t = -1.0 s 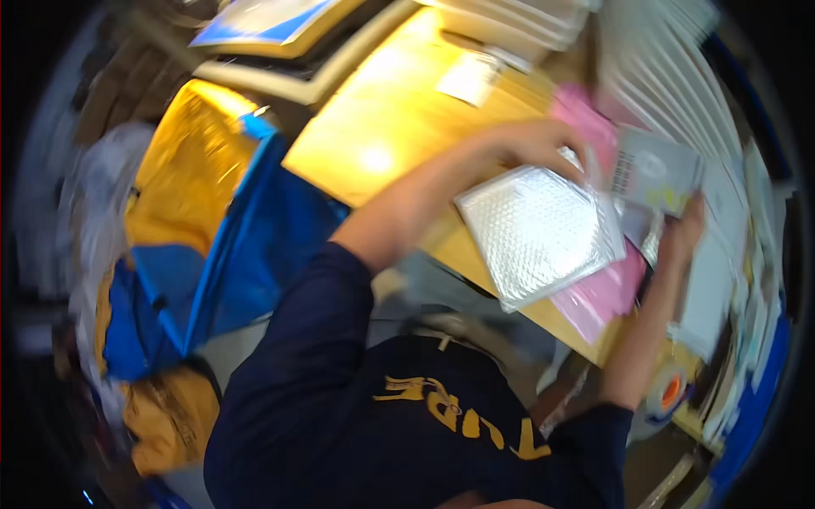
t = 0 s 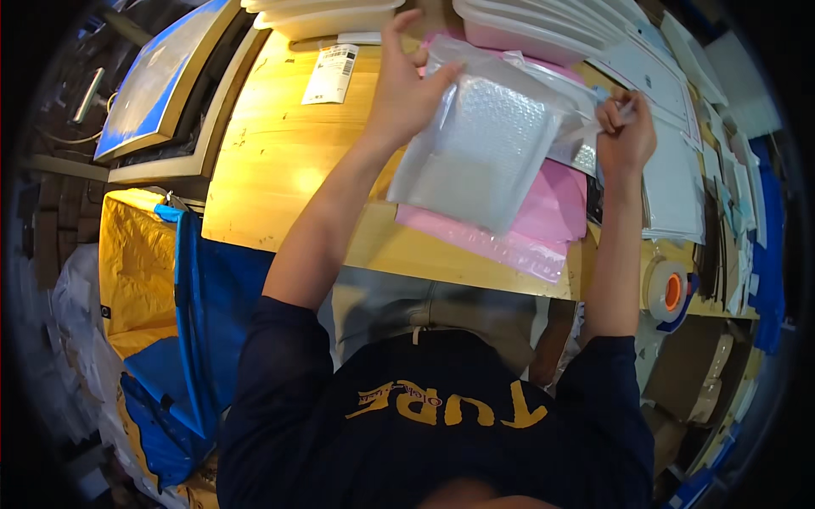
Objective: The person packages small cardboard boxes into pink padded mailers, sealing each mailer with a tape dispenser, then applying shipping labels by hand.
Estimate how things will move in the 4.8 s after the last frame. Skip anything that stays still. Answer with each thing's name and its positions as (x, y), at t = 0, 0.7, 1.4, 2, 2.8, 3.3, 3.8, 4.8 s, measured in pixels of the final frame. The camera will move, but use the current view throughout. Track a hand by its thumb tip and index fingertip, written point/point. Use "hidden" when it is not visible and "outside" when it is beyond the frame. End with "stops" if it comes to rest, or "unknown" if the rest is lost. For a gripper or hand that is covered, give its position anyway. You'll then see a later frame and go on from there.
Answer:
white bubble mailer: (481, 146) (482, 157) (423, 145) (423, 145) (434, 160) (377, 200) (356, 216) (356, 216)
white bubble mailer: (579, 134) (579, 134) (579, 134) (579, 134) (579, 134) (579, 134) (579, 134) (549, 103)
white shipping label: (331, 74) (331, 74) (333, 72) (446, 257) (474, 241) (465, 291) (355, 274) (347, 228)
thin adhesive backing strip: (609, 120) (566, 116) (596, 338) hidden hidden hidden hidden hidden
left hand: (461, 84)/(426, 24) (432, 85)/(436, 23) (325, 71)/(304, 66) (435, 249)/(427, 237) (457, 147)/(470, 114) (358, 245)/(325, 212) (322, 288)/(325, 284) (327, 281)/(323, 233)
right hand: (629, 91)/(614, 84) (559, 96)/(555, 100) (587, 344)/(585, 331) (504, 295)/(512, 254) (505, 257)/(504, 238) (502, 262)/(502, 251) (381, 228)/(390, 224) (535, 136)/(540, 120)

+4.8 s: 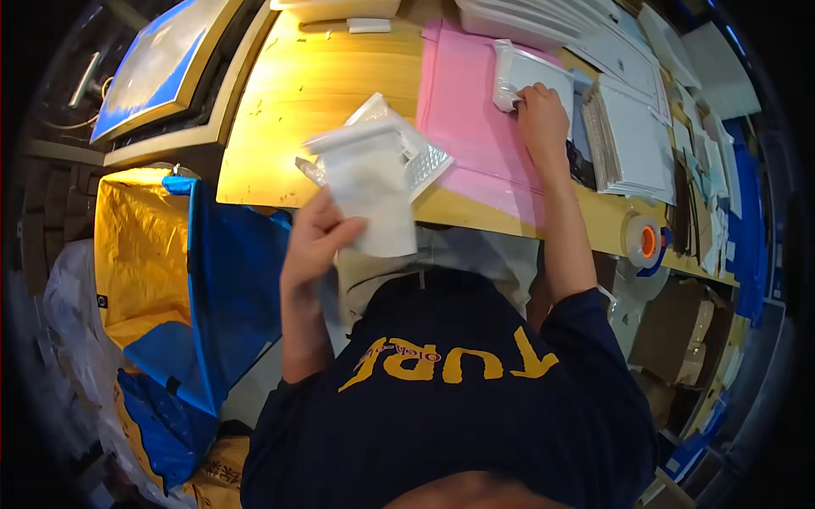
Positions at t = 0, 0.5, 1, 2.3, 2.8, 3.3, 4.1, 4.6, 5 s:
white bubble mailer: (405, 150) (405, 150) (405, 150) (405, 150) (405, 150) (405, 150) (405, 150) (370, 166) (159, 42)
white bubble mailer: (532, 81) (473, 122) (473, 122) (473, 122) (473, 122) (473, 122) (473, 122) (466, 110) (486, 115)
white shipping label: (368, 179) (365, 158) (365, 158) (365, 158) (365, 158) (365, 158) (365, 158) (357, 163) (147, 54)
white shipping label: (369, 191) (464, 162) (526, 215) (531, 227) (508, 224) (545, 267) (537, 168) (476, 110) (496, 108)
left hand: (354, 223)/(348, 183) (420, 190)/(436, 158) (506, 222)/(517, 161) (524, 254)/(524, 218) (510, 239)/(510, 221) (534, 261)/(528, 253) (485, 218)/(497, 207) (321, 173)/(311, 162) (139, 91)/(144, 96)
right hand: (521, 108)/(525, 95) (527, 172)/(531, 141) (527, 208)/(529, 197) (526, 235)/(531, 222) (519, 236)/(524, 227) (551, 280)/(553, 272) (542, 173)/(562, 132) (481, 130)/(505, 96) (499, 125)/(534, 110)

